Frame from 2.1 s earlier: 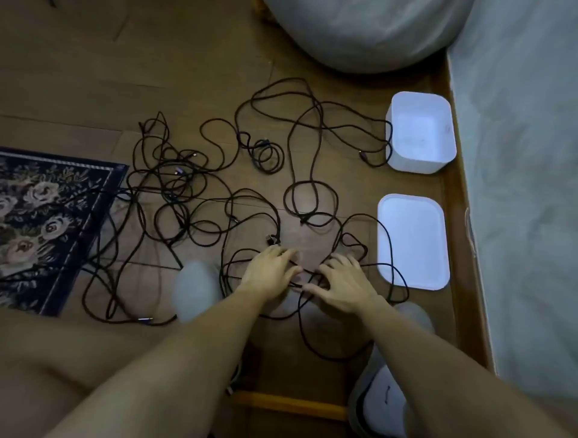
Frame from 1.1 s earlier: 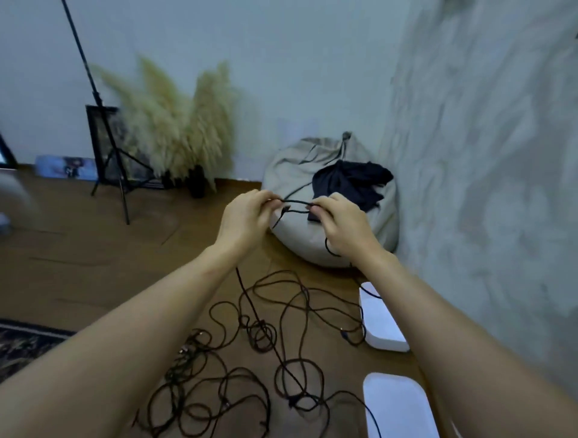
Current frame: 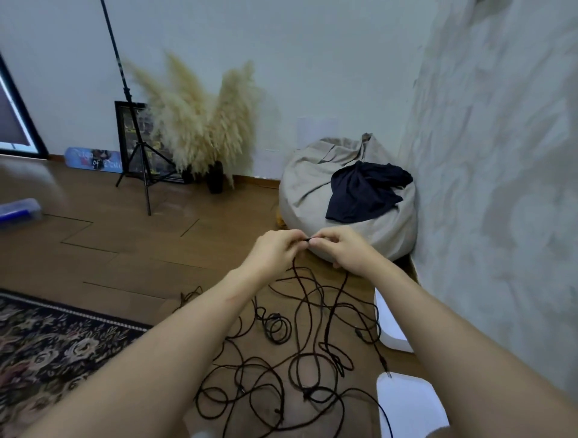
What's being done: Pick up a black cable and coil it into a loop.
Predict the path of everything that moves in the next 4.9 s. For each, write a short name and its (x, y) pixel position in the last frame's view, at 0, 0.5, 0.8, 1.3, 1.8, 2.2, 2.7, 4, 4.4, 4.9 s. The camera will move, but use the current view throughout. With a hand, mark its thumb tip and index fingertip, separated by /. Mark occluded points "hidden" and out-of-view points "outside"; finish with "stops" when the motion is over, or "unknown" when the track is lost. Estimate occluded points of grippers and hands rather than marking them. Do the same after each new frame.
black audio cable with strap: (308, 239) (318, 240) (311, 243) (320, 248) (325, 252) (325, 254) (353, 252) (338, 282) (328, 266) (320, 260)
left hand: (305, 241)/(310, 243) (318, 246)/(322, 238) (275, 227)/(278, 235) (308, 240)/(308, 246) (318, 249)/(320, 256) (301, 244)/(302, 253) (316, 268)/(314, 272) (322, 242)/(318, 260) (314, 259)/(299, 274) (278, 258)/(270, 271)
right hand: (310, 240)/(305, 246) (327, 239)/(322, 244) (333, 260)/(335, 266) (325, 253)/(325, 259) (327, 254)/(322, 256) (345, 261)/(342, 249) (361, 259)/(356, 253) (330, 262)/(336, 261) (341, 268)/(346, 269) (362, 275)/(363, 273)

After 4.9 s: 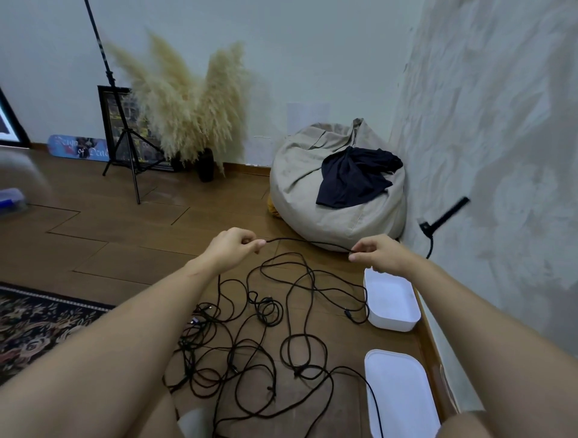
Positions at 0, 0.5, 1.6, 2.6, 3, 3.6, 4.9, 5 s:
black audio cable with strap: (307, 241) (309, 248) (315, 228) (324, 228) (322, 224) (323, 226) (324, 232) (325, 237)
left hand: (266, 240)/(258, 253) (307, 239)/(305, 248) (290, 225)/(290, 235) (307, 229)/(304, 234) (300, 225)/(300, 231) (303, 227)/(303, 234) (303, 229)/(303, 233) (318, 236)/(319, 238)
right hand: (348, 255)/(349, 253) (309, 244)/(306, 246) (335, 231)/(332, 229) (344, 226)/(338, 229) (343, 229)/(338, 228) (344, 227)/(339, 228) (346, 236)/(340, 234) (331, 237)/(325, 236)

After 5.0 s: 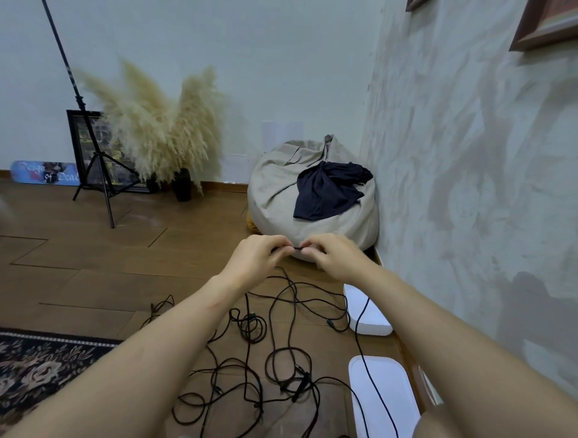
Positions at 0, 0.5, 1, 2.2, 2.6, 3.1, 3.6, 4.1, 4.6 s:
black audio cable with strap: (298, 248) (297, 239) (296, 232) (300, 235) (303, 236) (302, 242) (300, 234) (299, 238) (301, 246)
left hand: (291, 248)/(292, 250) (285, 240)/(284, 243) (267, 232)/(266, 236) (275, 234)/(274, 238) (276, 234)/(275, 238) (292, 240)/(293, 243) (275, 234)/(274, 238) (266, 236)/(263, 244) (289, 247)/(285, 254)
right hand: (303, 249)/(298, 248) (308, 238)/(304, 243) (326, 234)/(321, 237) (325, 237)/(322, 240) (329, 240)/(325, 238) (305, 245)/(302, 245) (324, 233)/(322, 240) (330, 241)/(327, 245) (312, 248)/(312, 249)

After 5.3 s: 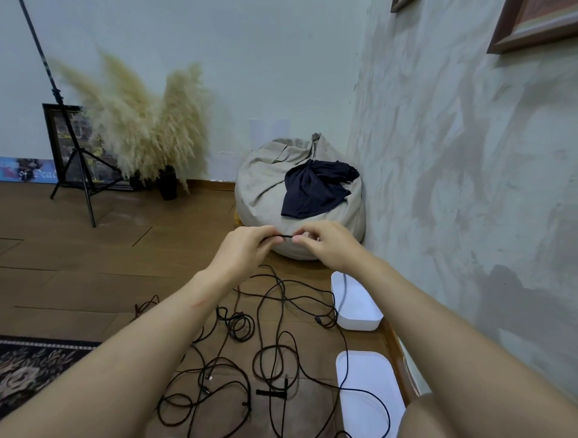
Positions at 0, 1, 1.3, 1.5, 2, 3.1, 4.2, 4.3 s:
black audio cable with strap: (286, 236) (288, 235) (291, 234) (292, 237) (295, 236) (298, 244) (296, 234) (299, 232)
left hand: (280, 237)/(281, 239) (272, 234)/(276, 240) (270, 236)/(273, 242) (281, 238)/(283, 246) (271, 238)/(275, 247) (291, 251)/(297, 262) (298, 242)/(310, 244) (301, 240)/(314, 240)
right hand: (294, 236)/(293, 239) (302, 232)/(299, 232) (310, 233)/(308, 238) (301, 234)/(298, 238) (315, 234)/(312, 236) (307, 229)/(308, 237) (313, 215)/(314, 222) (314, 216)/(314, 223)

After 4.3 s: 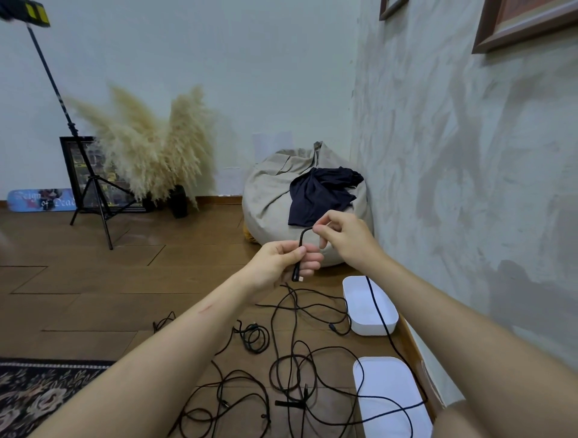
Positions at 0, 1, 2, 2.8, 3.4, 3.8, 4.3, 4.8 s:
black audio cable with strap: (301, 242) (287, 230) (296, 265) (304, 252) (302, 246) (282, 232) (298, 253) (306, 258)
left hand: (304, 249)/(317, 249) (293, 232)/(304, 231) (300, 248)/(313, 253) (305, 258)/(316, 256) (303, 236)/(317, 231) (281, 221)/(289, 215) (300, 247)/(314, 245) (307, 249)/(320, 247)
right hand: (314, 225)/(315, 232) (289, 253)/(286, 261) (300, 246)/(306, 246) (310, 237)/(313, 238) (305, 240)/(296, 243) (279, 256)/(275, 267) (305, 232)/(302, 238) (309, 230)/(307, 234)

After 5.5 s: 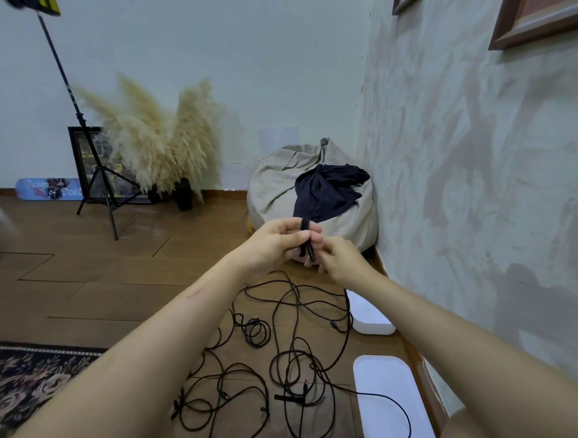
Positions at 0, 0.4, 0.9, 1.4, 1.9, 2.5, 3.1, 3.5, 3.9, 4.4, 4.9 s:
black audio cable with strap: (307, 244) (289, 234) (306, 250) (310, 257) (311, 242) (300, 232) (312, 248) (314, 244) (321, 248) (316, 255) (318, 251)
left hand: (307, 235)/(319, 230) (288, 226)/(297, 223) (308, 239)/(324, 241) (317, 243)/(329, 249) (311, 228)/(320, 227) (302, 229)/(306, 234) (314, 242)/(328, 246) (317, 247)/(327, 251) (325, 250)/(334, 251) (328, 253)/(335, 260) (326, 253)/(335, 257)
right hand: (308, 247)/(298, 251) (289, 255)/(293, 269) (314, 229)/(310, 233) (317, 228)/(313, 231) (316, 240)/(306, 247) (304, 242)/(303, 253) (318, 232)/(319, 239) (320, 231)/(319, 237) (325, 232)/(323, 239) (319, 236)/(319, 242) (323, 233)/(317, 239)

